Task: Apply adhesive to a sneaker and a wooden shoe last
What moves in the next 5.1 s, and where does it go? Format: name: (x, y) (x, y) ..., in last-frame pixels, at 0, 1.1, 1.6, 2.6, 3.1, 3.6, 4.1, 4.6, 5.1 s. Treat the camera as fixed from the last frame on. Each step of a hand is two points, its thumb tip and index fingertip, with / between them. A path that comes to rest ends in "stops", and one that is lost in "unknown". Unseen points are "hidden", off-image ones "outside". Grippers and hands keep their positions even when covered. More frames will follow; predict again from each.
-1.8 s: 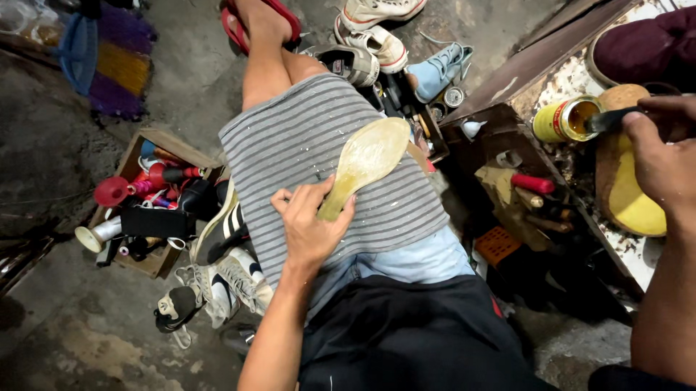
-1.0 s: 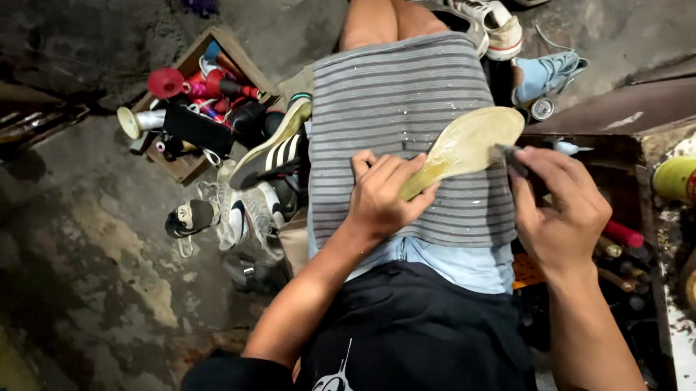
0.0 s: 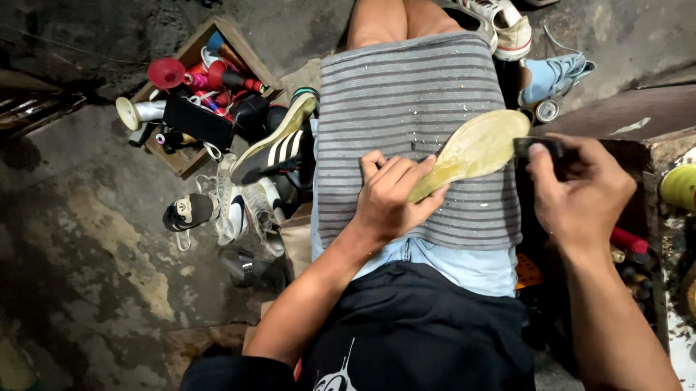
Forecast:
glue-coated yellowish shoe sole: (473, 150) (470, 152) (472, 156) (454, 146) (425, 165) (459, 175) (454, 176) (465, 175) (467, 164)
black glue applicator: (537, 148) (520, 163) (569, 180) (521, 202) (526, 223) (632, 215) outside outside outside
left hand: (445, 184)/(433, 165) (444, 182)/(432, 165) (438, 172)/(445, 138) (435, 168)/(437, 152) (395, 154)/(448, 152) (433, 164)/(482, 171) (432, 167)/(476, 168) (437, 164)/(485, 162) (440, 156)/(489, 149)
right hand: (529, 154)/(535, 145) (519, 158)/(528, 155) (572, 172)/(557, 177) (527, 200)/(511, 200) (536, 223)/(528, 214) unknown

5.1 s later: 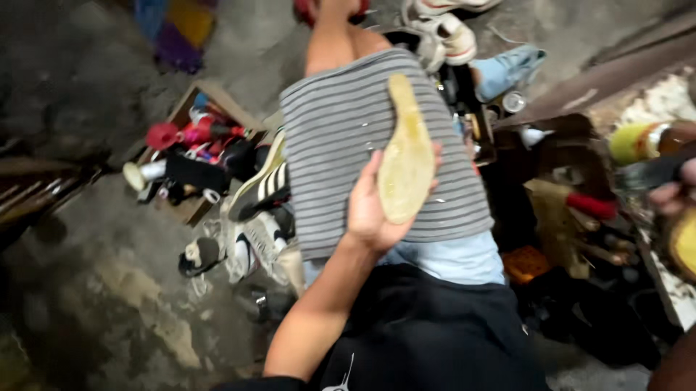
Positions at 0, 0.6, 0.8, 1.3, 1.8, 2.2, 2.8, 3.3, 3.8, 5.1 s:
black glue applicator: (652, 174) (419, 181) (416, 191) (423, 185) (403, 183) (395, 192) (397, 194) (399, 188) (406, 199) hidden
right hand: (681, 168)/(667, 140) (417, 191)/(417, 173) (411, 200)/(410, 186) (424, 190)/(422, 172) (402, 196)/(398, 176) (392, 205)/(385, 190) (391, 210)/(386, 194) (394, 204)/(391, 188) (396, 206)/(396, 188) unknown

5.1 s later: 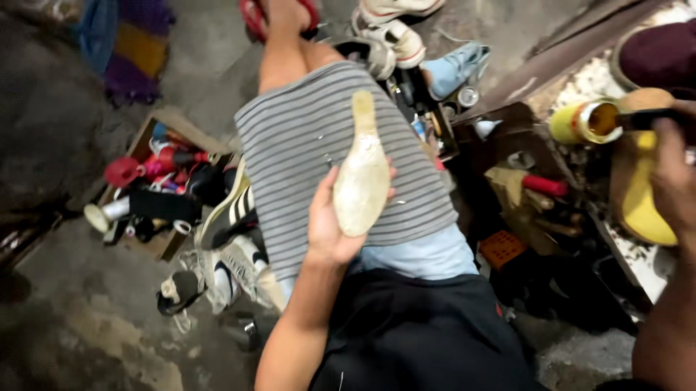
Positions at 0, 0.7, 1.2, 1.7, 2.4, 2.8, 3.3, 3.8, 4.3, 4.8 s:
black glue applicator: hidden (608, 117) (645, 122) (479, 168) (389, 184) (393, 147) (390, 171) (364, 200) (378, 170) (374, 124)

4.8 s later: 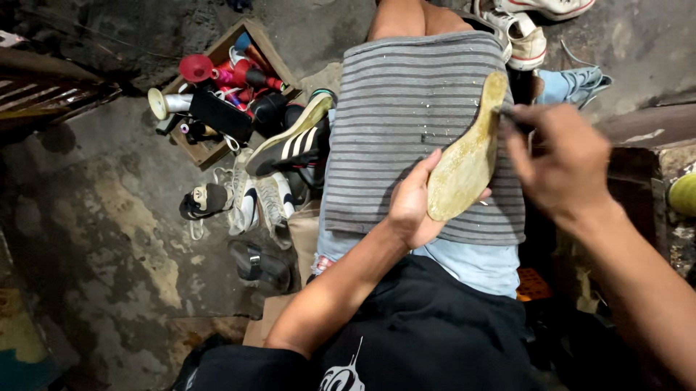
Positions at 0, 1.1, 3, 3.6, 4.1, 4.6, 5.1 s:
glue-coated yellowish shoe sole: (469, 154) (472, 170) (474, 163) (480, 154) (480, 161) stops
black glue applicator: (513, 117) hidden (558, 201) (473, 184) (503, 168) (506, 162) (469, 204)
left hand: (439, 152)/(476, 151) (438, 162)/(476, 159) (437, 163)/(468, 145) (445, 165)/(475, 143) (451, 172)/(477, 146) (449, 169)/(476, 145) (443, 165)/(472, 141)

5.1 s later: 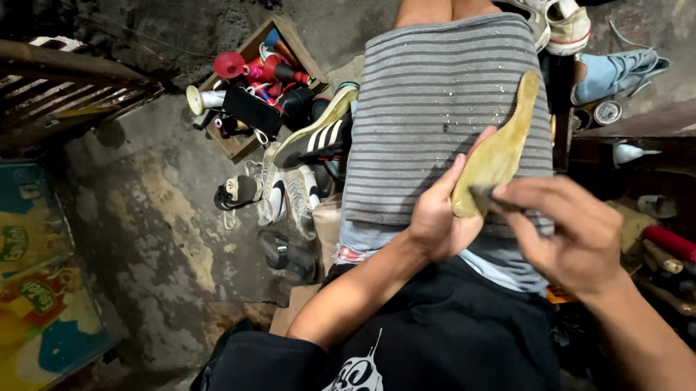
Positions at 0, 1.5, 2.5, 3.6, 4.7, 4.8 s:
glue-coated yellowish shoe sole: (497, 152) (484, 151) (480, 154) (465, 160) outside outside
black glue applicator: (487, 195) (530, 159) (543, 96) (636, 54) hidden hidden
left hand: (463, 156)/(495, 131) (446, 152)/(479, 131) (440, 156)/(470, 136) (427, 162)/(461, 149) (539, 149)/(600, 209) (534, 149)/(595, 208)
right hand: (503, 211)/(494, 197) (520, 169)/(527, 154) (533, 106)/(538, 92) (617, 57)/(627, 27) outside outside

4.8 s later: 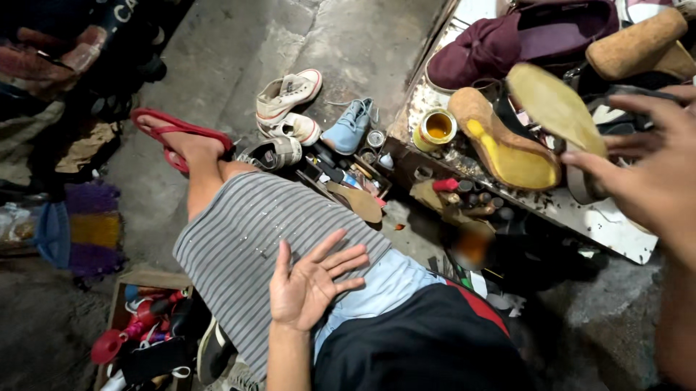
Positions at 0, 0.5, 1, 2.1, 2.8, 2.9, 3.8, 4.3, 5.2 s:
glue-coated yellowish shoe sole: (557, 109) (515, 126) stops
black glue applicator: hidden hidden hidden hidden (320, 181) (316, 179) (376, 153) (449, 117) (488, 97)
pale beige shoe sole: (356, 201) (356, 201) (338, 192) (304, 216) (270, 236) (268, 240) (278, 244) (289, 241) (285, 244)
left hand: (281, 242)/(346, 234) (273, 254)/(322, 240) (222, 298)/(214, 293) (282, 254)/(222, 236) (269, 297)/(247, 279) (268, 301)/(246, 282) (266, 259)/(264, 238) (273, 258)/(271, 240) (270, 260)/(269, 242)
right hand: (563, 160)/(608, 100) (526, 159)/(582, 108) (346, 201)/(338, 169) (343, 235)/(305, 171) (323, 178)/(324, 174) (316, 182)/(326, 171) (381, 158)/(386, 149) (460, 118)/(457, 107) (492, 96)/(492, 96)

